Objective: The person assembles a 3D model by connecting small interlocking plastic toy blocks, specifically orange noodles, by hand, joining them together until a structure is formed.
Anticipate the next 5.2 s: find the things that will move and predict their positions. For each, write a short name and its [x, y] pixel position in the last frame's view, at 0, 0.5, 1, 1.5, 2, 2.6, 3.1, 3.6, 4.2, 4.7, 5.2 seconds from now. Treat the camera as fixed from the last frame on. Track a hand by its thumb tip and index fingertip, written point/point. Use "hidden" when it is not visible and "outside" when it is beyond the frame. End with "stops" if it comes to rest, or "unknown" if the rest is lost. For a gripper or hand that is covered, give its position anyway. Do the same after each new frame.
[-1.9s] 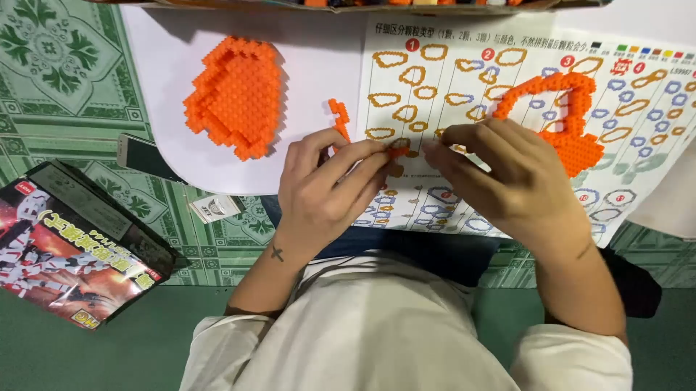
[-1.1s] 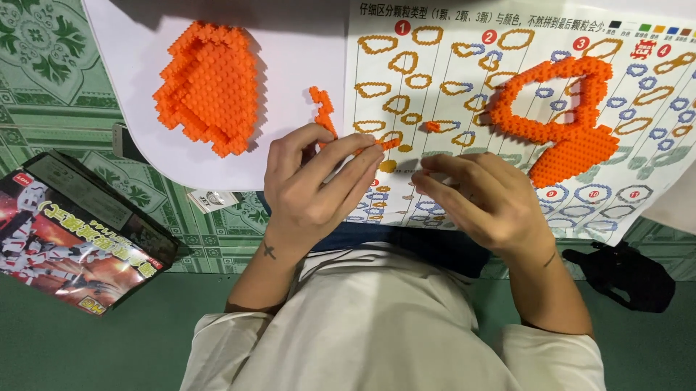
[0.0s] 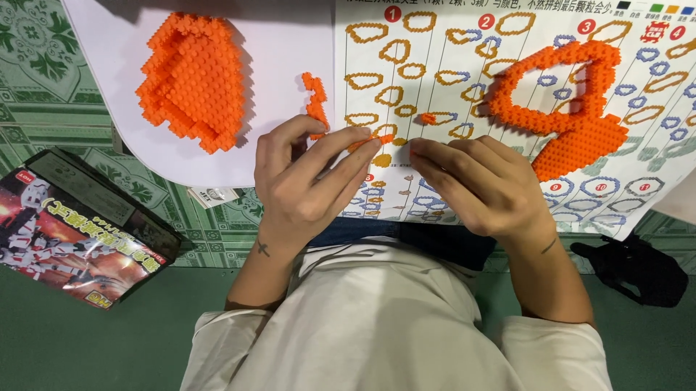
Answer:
thin curved orange block chain: [319, 114] [319, 118] [318, 118] [320, 117] [319, 118] [310, 131] [314, 134] stops
small orange block: [413, 154] [392, 138] [392, 138] [391, 137] [392, 133] [387, 131] [387, 130] [385, 130] [386, 134] [386, 134] hidden
small orange block: [427, 118] [427, 118] [427, 118] [427, 118] [427, 118] [423, 129] [419, 137] [408, 130] [390, 127] stops
left hand: [366, 139]/[376, 139] [358, 141]/[375, 139] [362, 138]/[376, 139] [365, 141]/[375, 141] [364, 141]/[372, 141] [369, 135]/[369, 139] [380, 131]/[383, 138] [368, 134]/[377, 142] stops
right hand: [419, 163]/[417, 157] [394, 150]/[399, 141] [395, 144]/[399, 140] [399, 143]/[403, 143] [400, 140]/[405, 141] [423, 139]/[423, 127] [423, 158]/[419, 143] [417, 149]/[411, 134] [399, 137]/[393, 131] [408, 138]/[398, 131] [393, 140]/[402, 142]

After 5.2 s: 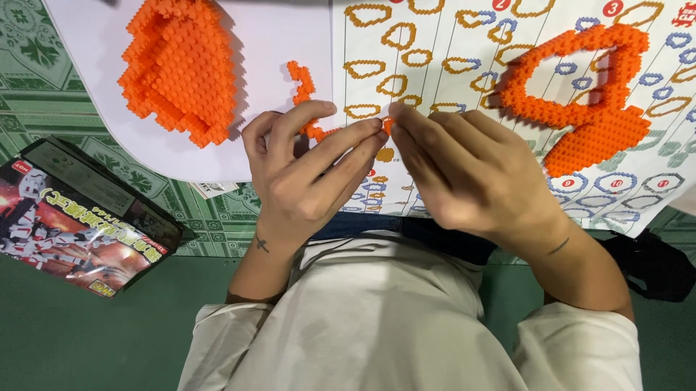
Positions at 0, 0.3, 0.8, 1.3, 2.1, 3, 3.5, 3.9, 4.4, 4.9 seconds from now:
thin curved orange block chain: [314, 131] [316, 133] [319, 135] [316, 135] [317, 136] [312, 144] [363, 137] [373, 139] stops
small orange block: [388, 122] [393, 116] [394, 119] [393, 117] [392, 117] [392, 117] [442, 111] [435, 113] stops
left hand: [371, 128]/[371, 141] [373, 124]/[370, 141] [374, 126]/[378, 131] [369, 128]/[379, 133] [378, 117]/[380, 125] [376, 135]/[378, 133] [421, 149]/[432, 141] [240, 99]/[170, 81] [83, 18]/outside [62, 4]/outside
right hand: [396, 135]/[406, 136] [410, 130]/[400, 119] [404, 130]/[411, 133] [410, 133]/[400, 123] [424, 141]/[395, 117] [428, 146]/[417, 118] [450, 146]/[443, 136] [460, 124]/[460, 117] unknown

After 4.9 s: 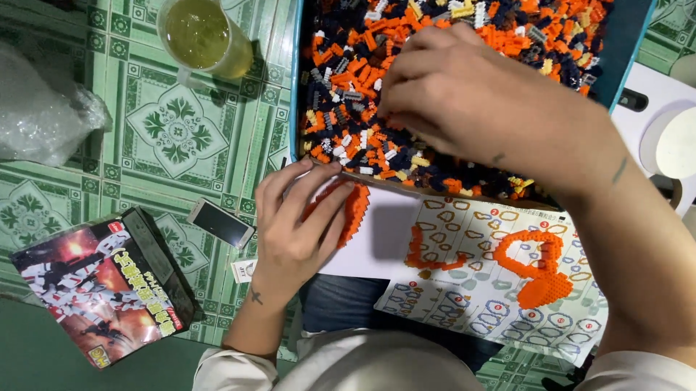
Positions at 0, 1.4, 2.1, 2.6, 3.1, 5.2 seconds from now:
tiny orange block: hidden [546, 253] [570, 286] [572, 297] [563, 297] [548, 301]
left hand: [348, 195]/[347, 182] [370, 129]/[371, 127] [378, 121]/[377, 117] [354, 89]/[360, 79] [377, 110]/[377, 100] unknown
right hand: [390, 127]/[393, 118] [556, 262]/[562, 259] [585, 288]/[583, 291] [587, 303]/[585, 302] [578, 301]/[574, 300] [557, 302]/[557, 301]

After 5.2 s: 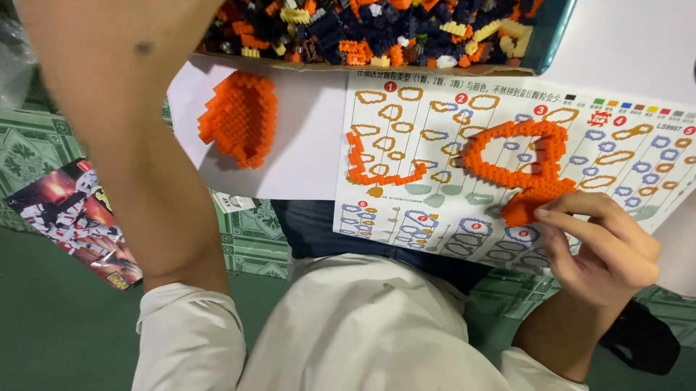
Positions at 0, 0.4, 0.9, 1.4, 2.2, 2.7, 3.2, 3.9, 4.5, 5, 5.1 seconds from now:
thin curved orange block chain: [372, 179] [372, 179] [372, 179] [372, 179] [372, 179] [372, 179] [372, 179] [346, 179] [341, 175] stops
tiny orange block: [538, 212] hidden hidden hidden [433, 149] stops
tiny orange block: hidden [331, 162] [359, 163] [383, 163] [383, 163] [383, 163] [383, 163] [383, 163] [383, 160] [415, 156] [414, 155]
small orange block: hidden hidden hidden hidden hidden hidden hidden [422, 202] [401, 175] [429, 171] [426, 173]
right hand: [546, 213]/[545, 211] [456, 212]/[468, 210] [433, 167]/[425, 156] [436, 171]/[423, 156] [458, 185]/[450, 178] [416, 229]/[428, 212] [443, 219]/[434, 215] [429, 193]/[419, 188] [395, 171]/[376, 162] [421, 181]/[412, 157] [421, 171]/[407, 160]

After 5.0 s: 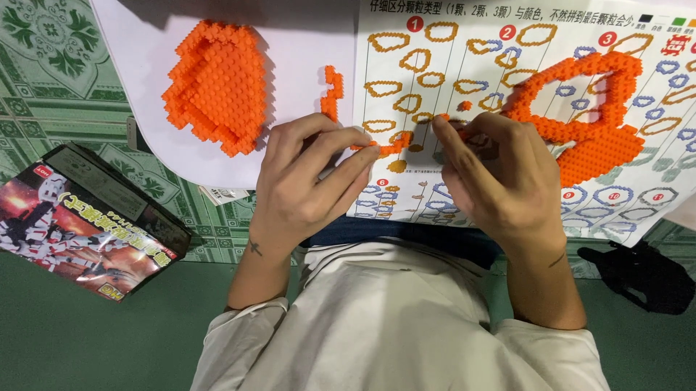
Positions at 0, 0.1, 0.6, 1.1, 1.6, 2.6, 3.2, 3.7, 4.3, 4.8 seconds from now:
thin curved orange block chain: [355, 147] [355, 145] [358, 141] [357, 142] [339, 116] [348, 136] stops
small orange block: [462, 135] [459, 137] [435, 152] [435, 150] [427, 142] [408, 126] stops
left hand: [371, 150]/[371, 148] [371, 146]/[370, 149] [369, 145]/[372, 145] [372, 145]/[371, 147] [388, 151]/[386, 150] [389, 144]/[392, 147] [392, 143]/[391, 149] [387, 144]/[389, 152] [389, 144]/[386, 155] [389, 138]/[403, 140]
right hand: [451, 148]/[441, 120] [450, 136]/[435, 124] [430, 161]/[430, 157] [430, 165]/[437, 158] [430, 162]/[437, 158] [410, 140]/[411, 134] [412, 141]/[414, 135] [408, 142]/[413, 134] [408, 140]/[410, 134] [424, 137]/[439, 141]

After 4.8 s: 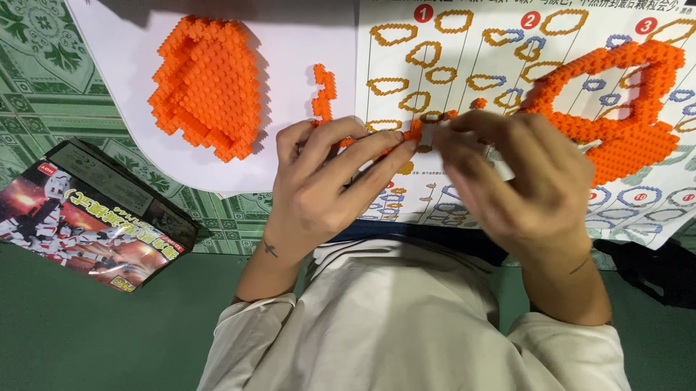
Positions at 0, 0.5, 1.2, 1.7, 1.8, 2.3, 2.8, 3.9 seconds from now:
thin curved orange block chain: [345, 142] [351, 144] [355, 146] [326, 121] [325, 123] stops
tiny orange block: [451, 114] [450, 117] [449, 121] [426, 130] [422, 132] [401, 139] [399, 141] hidden
small orange block: [415, 125] [416, 125] [415, 124] [403, 143] [403, 145] [400, 147] [399, 149] hidden
left hand: [393, 141]/[408, 143] [399, 143]/[405, 150] [411, 148]/[404, 145] [398, 148]/[389, 164] [396, 150]/[387, 164] [395, 151]/[386, 164] [396, 151]/[381, 168] [398, 159]/[387, 165]
right hand: [432, 139]/[448, 144] [460, 110]/[456, 113] [453, 133]/[451, 130] [440, 158]/[431, 143] [432, 162]/[423, 144] [423, 132]/[411, 138] [419, 140]/[409, 135] [423, 147]/[416, 138]

